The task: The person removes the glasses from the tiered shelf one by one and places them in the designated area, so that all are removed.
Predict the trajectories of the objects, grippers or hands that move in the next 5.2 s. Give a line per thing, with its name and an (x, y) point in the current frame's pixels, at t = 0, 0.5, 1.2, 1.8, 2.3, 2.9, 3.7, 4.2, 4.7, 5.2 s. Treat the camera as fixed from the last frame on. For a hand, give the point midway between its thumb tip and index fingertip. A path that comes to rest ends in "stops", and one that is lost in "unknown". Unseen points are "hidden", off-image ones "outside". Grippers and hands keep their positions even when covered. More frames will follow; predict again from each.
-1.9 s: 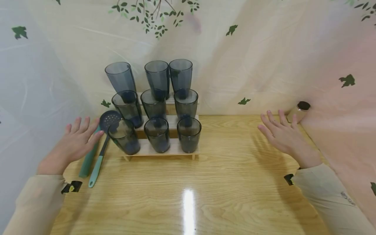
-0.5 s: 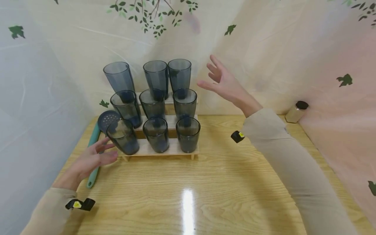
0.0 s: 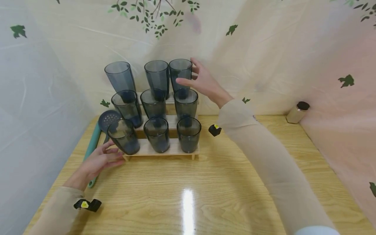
smoky blue drinking glass: (181, 76) (181, 77) (182, 76) (199, 70) (240, 75) (268, 104) (271, 116) stops
right hand: (185, 67) (182, 69) (182, 70) (201, 61) (243, 67) (270, 97) (275, 108) stops

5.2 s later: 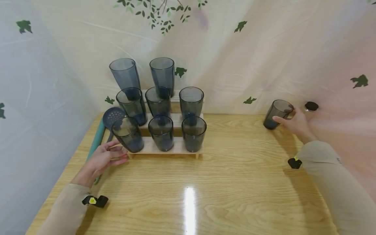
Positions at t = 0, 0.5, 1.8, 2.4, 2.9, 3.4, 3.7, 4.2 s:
smoky blue drinking glass: (163, 76) (163, 76) (163, 76) (163, 77) (163, 77) (163, 77) (164, 74) (179, 53)
right hand: (281, 110) (281, 92) (173, 65) (163, 68) (164, 68) (163, 68) (164, 66) (181, 45)

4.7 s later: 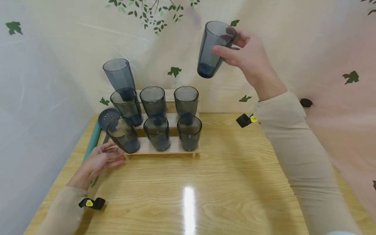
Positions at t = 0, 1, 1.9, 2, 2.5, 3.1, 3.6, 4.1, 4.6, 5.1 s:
smoky blue drinking glass: (214, 50) (253, 97) (248, 110) stops
right hand: (220, 41) (256, 89) (253, 103) (252, 103) (251, 106) (250, 107) (251, 103) (244, 63) (186, 45) (141, 60)

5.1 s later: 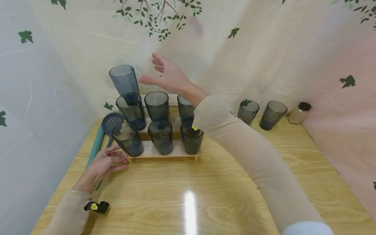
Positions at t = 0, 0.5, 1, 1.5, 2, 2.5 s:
smoky blue drinking glass: (126, 82) (126, 82) (125, 82) (125, 83) (127, 82) (143, 68)
right hand: (147, 65) (131, 74) (125, 78) (126, 78) (127, 76) (144, 61)

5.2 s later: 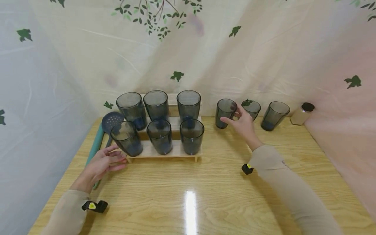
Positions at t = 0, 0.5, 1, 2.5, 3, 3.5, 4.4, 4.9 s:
right hand: (229, 110) (226, 111) (225, 111) (225, 97) (203, 96) (193, 101) (191, 103) (195, 101)

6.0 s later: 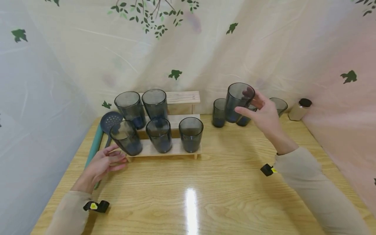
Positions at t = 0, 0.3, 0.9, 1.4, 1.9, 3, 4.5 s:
smoky blue drinking glass: (238, 102) (253, 105) (273, 116) (279, 125) (280, 128) (282, 130) (276, 136)
right hand: (241, 97) (257, 100) (276, 113) (284, 120) (285, 125) (287, 129) (254, 88)

